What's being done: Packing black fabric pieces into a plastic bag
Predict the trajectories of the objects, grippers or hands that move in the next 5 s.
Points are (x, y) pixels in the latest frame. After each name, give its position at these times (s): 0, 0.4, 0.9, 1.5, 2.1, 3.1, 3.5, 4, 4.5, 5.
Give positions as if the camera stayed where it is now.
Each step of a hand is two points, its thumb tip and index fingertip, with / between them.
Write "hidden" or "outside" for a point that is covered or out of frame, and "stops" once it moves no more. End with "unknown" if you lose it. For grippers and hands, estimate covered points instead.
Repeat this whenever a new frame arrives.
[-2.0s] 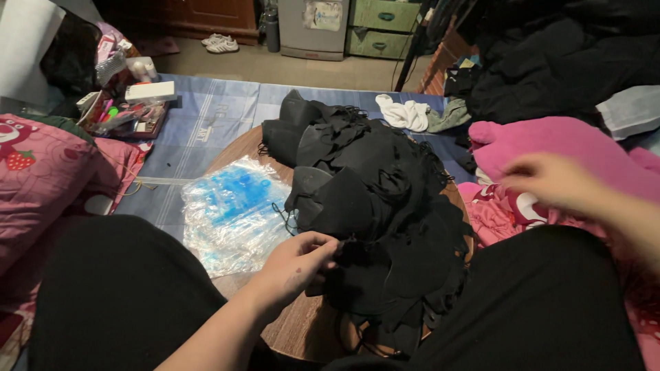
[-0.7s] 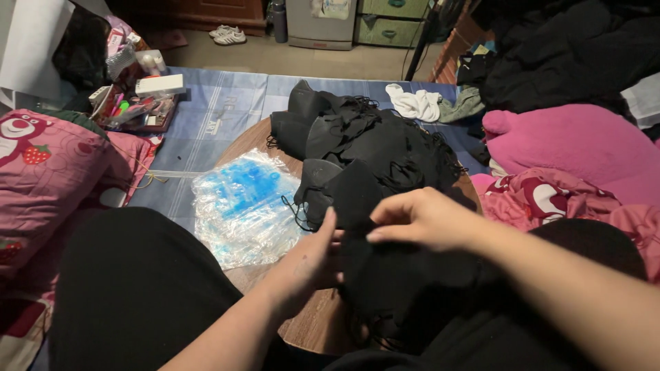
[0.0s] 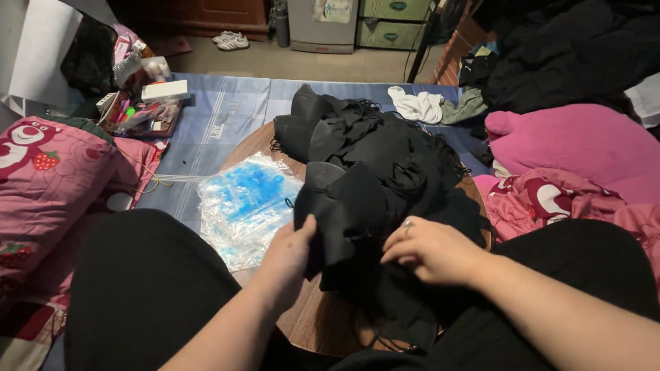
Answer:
stack of black fabric pieces: (325, 235) (324, 231) (323, 229) (326, 232) (326, 232) (349, 261) (363, 260) (359, 249) (315, 218) (323, 226)
black fabric piece: hidden hidden (390, 284) (390, 280) (385, 280) (375, 257) (371, 261) hidden hidden hidden
left hand: (312, 218)/(327, 230) (309, 217)/(326, 226) (307, 217)/(326, 225) (309, 220)/(328, 228) (310, 219)/(328, 226) (357, 230)/(389, 251) (355, 228)/(385, 246) (347, 227)/(369, 237) (296, 203)/(319, 212) (304, 206)/(326, 212)
right hand: (410, 260)/(386, 254) (408, 276)/(376, 268) (398, 271)/(382, 263) (414, 297)/(378, 269) (420, 277)/(389, 271) (381, 232)/(379, 221) (377, 232)/(378, 225) (377, 242)/(377, 238) (388, 316)/(373, 277) (396, 305)/(365, 290)

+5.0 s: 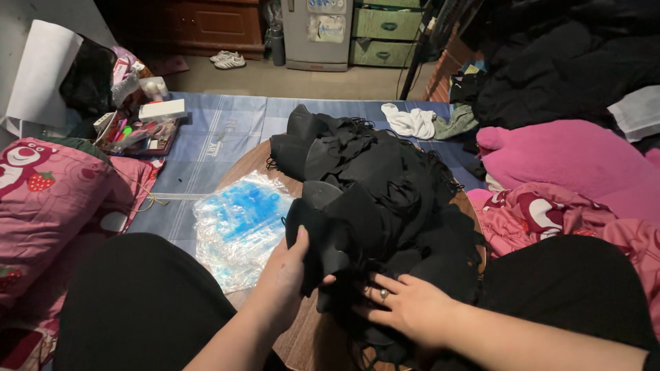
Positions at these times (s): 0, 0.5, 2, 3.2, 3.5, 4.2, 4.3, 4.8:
stack of black fabric pieces: (319, 245) (325, 248) (350, 272) (357, 287) (358, 297) (324, 249) (320, 249) (299, 239)
black fabric piece: (390, 322) (391, 320) (368, 267) hidden hidden hidden hidden hidden
black fabric piece: (358, 211) (358, 211) (358, 211) (358, 211) (358, 211) (358, 211) (358, 211) (360, 233)
left hand: (299, 226)/(322, 230) (308, 230)/(329, 239) (323, 230)/(377, 256) (355, 264)/(371, 280) (360, 274)/(371, 302) (309, 235)/(328, 250) (307, 236)/(326, 247) (279, 234)/(299, 242)
right hand: (394, 323)/(363, 308) (395, 341)/(370, 316) (375, 243)/(374, 235) (371, 262)/(364, 245) (363, 270)/(352, 248) (393, 255)/(359, 220) (392, 257)/(361, 223) (398, 249)/(380, 236)

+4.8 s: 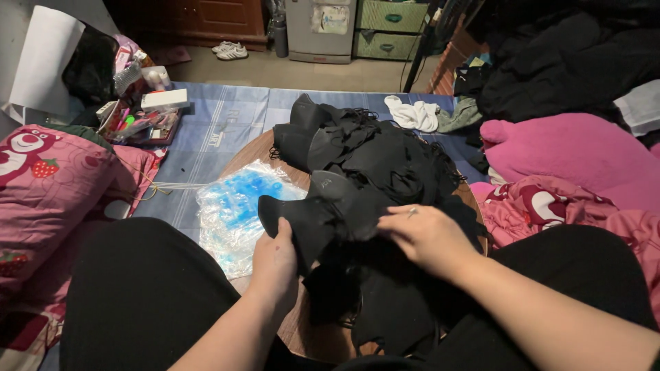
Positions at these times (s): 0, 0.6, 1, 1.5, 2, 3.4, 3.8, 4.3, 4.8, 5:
stack of black fabric pieces: (301, 227) (329, 232) (347, 254) (346, 264) (362, 268) (362, 269) (366, 269) (311, 222) (312, 226) (316, 228)
black fabric piece: (363, 214) (394, 236) (406, 234) (369, 259) (370, 267) hidden hidden hidden hidden hidden
left hand: (281, 221)/(301, 230) (317, 216)/(341, 225) (325, 224)/(361, 241) (324, 213)/(378, 249) (358, 245)/(378, 265) (324, 232)/(351, 263) (359, 249)/(378, 277) (304, 210)/(326, 230) (299, 214)/(320, 230) (303, 215)/(326, 233)
right hand: (399, 238)/(381, 225) (400, 201)/(408, 213) (429, 181)/(418, 204) (369, 235)/(371, 201) (366, 240)/(369, 221) (402, 228)/(394, 226) (375, 247)/(367, 232) (396, 279)/(399, 259) (393, 308)/(396, 283) (400, 279)/(397, 266)

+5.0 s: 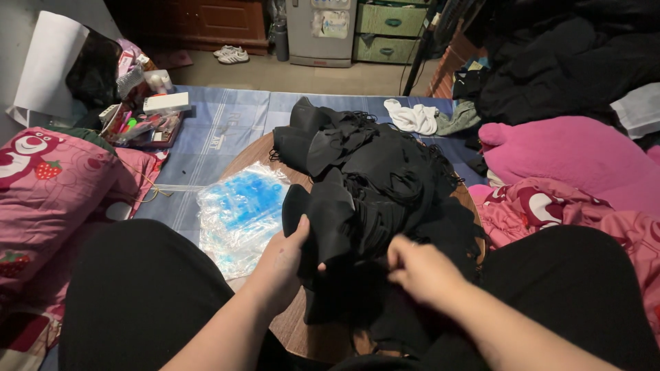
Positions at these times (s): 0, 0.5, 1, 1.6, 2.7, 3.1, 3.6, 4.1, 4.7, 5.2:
stack of black fabric pieces: (315, 229) (318, 234) (333, 253) (354, 267) (352, 267) (340, 252) (338, 252) (340, 253) (339, 253) (343, 262)
black fabric piece: (397, 294) (425, 238) (384, 253) (367, 265) hidden hidden hidden hidden hidden hidden
black fabric piece: hidden hidden hidden hidden hidden (411, 288) (412, 286) (422, 271) (400, 227) (366, 256)
left hand: (302, 216)/(325, 234) (306, 217)/(326, 236) (339, 242)/(352, 254) (335, 222)/(382, 260) (358, 255)/(367, 274) (327, 234)/(338, 249) (326, 236)/(340, 251) (329, 239)/(342, 252) (334, 234)/(352, 254) (323, 220)/(372, 246)
right hand: (398, 280)/(396, 267) (430, 217)/(455, 183) (402, 219)/(393, 214) (367, 245)/(366, 218) (363, 245)/(352, 221) (417, 274)/(432, 245) (438, 307)/(427, 249) (431, 257)/(440, 258) (416, 211)/(405, 201) (367, 247)/(368, 223)

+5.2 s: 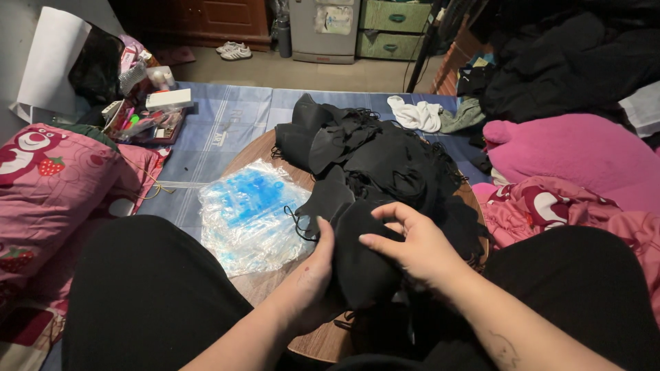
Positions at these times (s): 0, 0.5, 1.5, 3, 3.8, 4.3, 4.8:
stack of black fabric pieces: (345, 260) (361, 259) (312, 220) (310, 219) (345, 246) (355, 247) (356, 254)
black fabric piece: hidden hidden (406, 307) (393, 250) (363, 241) (359, 247) hidden
left hand: (326, 217)/(375, 244) (357, 242)/(375, 254) (300, 210)/(327, 220) (298, 211)/(323, 220) (324, 212)/(372, 243) (350, 233)/(374, 242) (352, 239)/(371, 248)
right hand: (370, 245)/(370, 221) (368, 241)/(374, 229) (391, 285)/(391, 268) (413, 242)/(408, 208) (378, 240)/(381, 237) (371, 242)/(369, 244) (386, 232)/(404, 201)

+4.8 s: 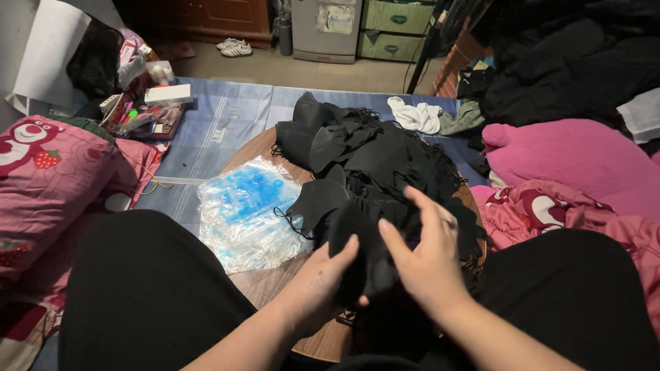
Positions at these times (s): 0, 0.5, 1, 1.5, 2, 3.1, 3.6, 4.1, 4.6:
stack of black fabric pieces: (356, 253) (366, 266) (364, 267) (314, 221) (316, 224) (322, 227) (313, 224) (314, 224) (330, 229)
black fabric piece: hidden hidden hidden (402, 302) (402, 302) (402, 299) (411, 274) (438, 266) (402, 254)
left hand: (352, 237)/(371, 247) (367, 255)/(374, 276) (354, 238)/(370, 275) (296, 199)/(316, 233) (290, 206)/(318, 236) (297, 208)/(324, 236) (286, 205)/(323, 223) (288, 203)/(322, 223) (303, 210)/(337, 233)
right hand: (386, 231)/(404, 200) (378, 244)/(375, 214) (376, 250)/(376, 215) (398, 252)/(401, 249) (408, 302)/(420, 258) (401, 300)/(400, 262) (424, 255)/(427, 255) (454, 230)/(454, 222) (428, 224)/(432, 215)

